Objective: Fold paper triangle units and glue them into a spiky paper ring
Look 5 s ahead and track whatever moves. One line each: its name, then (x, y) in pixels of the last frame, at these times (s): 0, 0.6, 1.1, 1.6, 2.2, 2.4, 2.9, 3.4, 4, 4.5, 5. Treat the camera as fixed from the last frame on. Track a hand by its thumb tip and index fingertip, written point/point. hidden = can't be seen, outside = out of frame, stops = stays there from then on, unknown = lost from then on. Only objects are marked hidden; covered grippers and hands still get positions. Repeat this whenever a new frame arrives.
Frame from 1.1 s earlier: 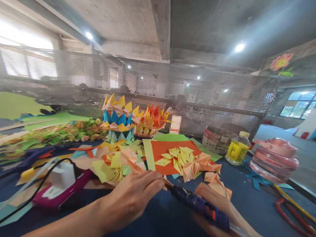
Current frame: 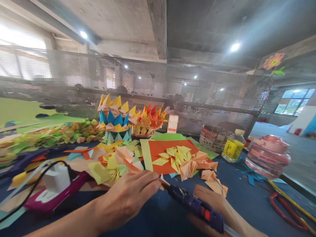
dark blue hot glue gun: (197, 207) (200, 201) (218, 198) (285, 204) (295, 218) (301, 226) stops
chain of peach paper units: (129, 162) (129, 162) (129, 162) (129, 163) (126, 165) (126, 164) (118, 162) (111, 166) (122, 172) stops
peach folded paper unit: (218, 188) (218, 188) (218, 188) (218, 188) (218, 188) (218, 192) (187, 178) (168, 182) (169, 185) (169, 183) (168, 180)
left hand: (153, 188)/(162, 188) (148, 180)/(158, 179) (146, 176)/(158, 175) (143, 180)/(159, 177) (145, 181)/(160, 179) (145, 181)/(161, 182) (151, 174)/(158, 174) (149, 166)/(154, 169) (158, 181)/(159, 185) (159, 179)/(159, 183) (153, 174)/(159, 178)
right hand: (190, 212)/(197, 212) (191, 204)/(199, 207) (219, 192)/(214, 190) (278, 211)/(272, 197) (227, 186)/(225, 184) (215, 185)/(220, 188) (188, 169)/(192, 166) (169, 177)/(175, 169) (168, 184)/(173, 173) (176, 175)/(172, 178) (176, 175)/(175, 176)

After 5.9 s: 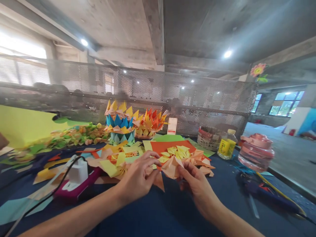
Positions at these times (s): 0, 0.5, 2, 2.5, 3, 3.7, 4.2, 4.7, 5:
peach folded paper unit: (172, 169) (169, 172) (167, 175) (166, 177) (168, 184) (164, 176) (166, 178) (171, 172) (171, 171)
left hand: (157, 169)/(162, 170) (166, 174)/(160, 170) (168, 169)/(159, 173) (171, 176)/(164, 174) (170, 191)/(166, 192) (171, 180)/(168, 175) (167, 174)/(164, 181) (159, 179)/(161, 169) (162, 182)/(162, 167)
right hand: (177, 165)/(179, 170) (174, 167)/(177, 170) (168, 181)/(168, 169) (170, 175)/(169, 180) (171, 177)/(171, 171) (167, 183)/(171, 188) (168, 178)/(168, 184) (173, 171)/(173, 176) (174, 169)/(174, 176)

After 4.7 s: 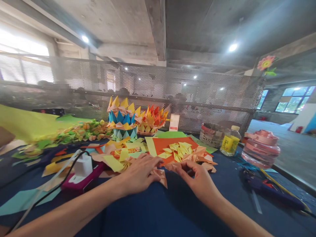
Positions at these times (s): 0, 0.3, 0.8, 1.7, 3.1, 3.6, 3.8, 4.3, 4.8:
chain of peach paper units: (143, 166) (143, 166) (143, 165) (142, 165) (138, 167) stops
peach folded paper unit: (173, 167) (174, 166) (174, 166) (172, 169) (171, 178) (170, 179) (170, 179) (169, 178) (172, 180)
left hand: (162, 174)/(164, 165) (164, 177)/(165, 163) (157, 181)/(163, 169) (159, 173)/(158, 173) (162, 174)/(161, 177) (161, 175)/(161, 178) (161, 176)/(162, 179) (161, 175)/(162, 179) (165, 177)/(168, 176)
right hand: (175, 166)/(176, 171) (176, 165)/(176, 172) (177, 165)/(176, 171) (174, 168)/(175, 174) (173, 177)/(174, 185) (173, 179)/(173, 186) (173, 180)/(173, 187) (171, 178)/(173, 187) (170, 180)/(174, 188)

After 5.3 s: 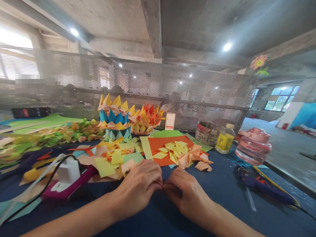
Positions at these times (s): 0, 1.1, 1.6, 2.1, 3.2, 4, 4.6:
chain of peach paper units: (131, 166) (133, 166) (137, 161) (136, 165) (128, 168) stops
peach folded paper unit: (185, 161) (185, 161) (185, 161) (185, 161) (177, 163) (163, 173) (162, 175)
left hand: (161, 181)/(158, 188) (160, 181)/(160, 190) (160, 175)/(161, 186) (159, 174)/(164, 180) (162, 168)/(162, 164) (170, 179)/(172, 169) (163, 180)/(169, 167)
right hand: (167, 186)/(167, 193) (166, 187)/(170, 194) (167, 184)/(169, 189) (188, 155)/(184, 155) (183, 166)/(180, 166) (179, 181)/(170, 172) (169, 175)/(168, 169)

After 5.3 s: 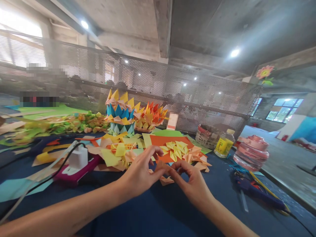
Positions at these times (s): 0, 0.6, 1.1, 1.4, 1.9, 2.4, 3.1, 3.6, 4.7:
peach folded paper unit: (163, 168) (166, 167) (167, 175) (166, 172) (167, 171) (167, 170) (166, 173) (166, 176) (169, 167)
left hand: (164, 168)/(163, 160) (168, 166)/(165, 174) (165, 171)/(161, 181) (167, 168)/(164, 176) (167, 169)/(165, 176) (169, 169)/(164, 178) (166, 172)/(164, 181) (166, 173)/(161, 182) (165, 166)/(157, 182)
right hand: (170, 169)/(170, 173) (174, 166)/(169, 168) (167, 173)/(169, 180) (167, 173)/(168, 176) (169, 172)/(165, 171) (169, 172)/(164, 173) (168, 172)/(167, 179) (168, 173)/(172, 184) (173, 166)/(171, 171)

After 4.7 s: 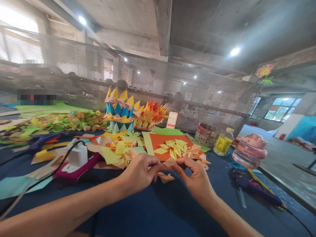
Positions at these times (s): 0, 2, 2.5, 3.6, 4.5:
dark blue hot glue gun: (250, 185) hidden (206, 161) (210, 156) (209, 160)
chain of peach paper units: (133, 158) (137, 159) (134, 156) (136, 164) (135, 159)
peach folded paper unit: (166, 178) (169, 170) (166, 166) (162, 176) (166, 176)
peach folded paper unit: (169, 165) (183, 170) stops
blue paper strip: hidden hidden (177, 156) (133, 123) hidden
left hand: (165, 164)/(157, 179) (169, 171)/(165, 175) (165, 168)/(161, 171) (128, 124)/(131, 120) (165, 179)/(169, 182)

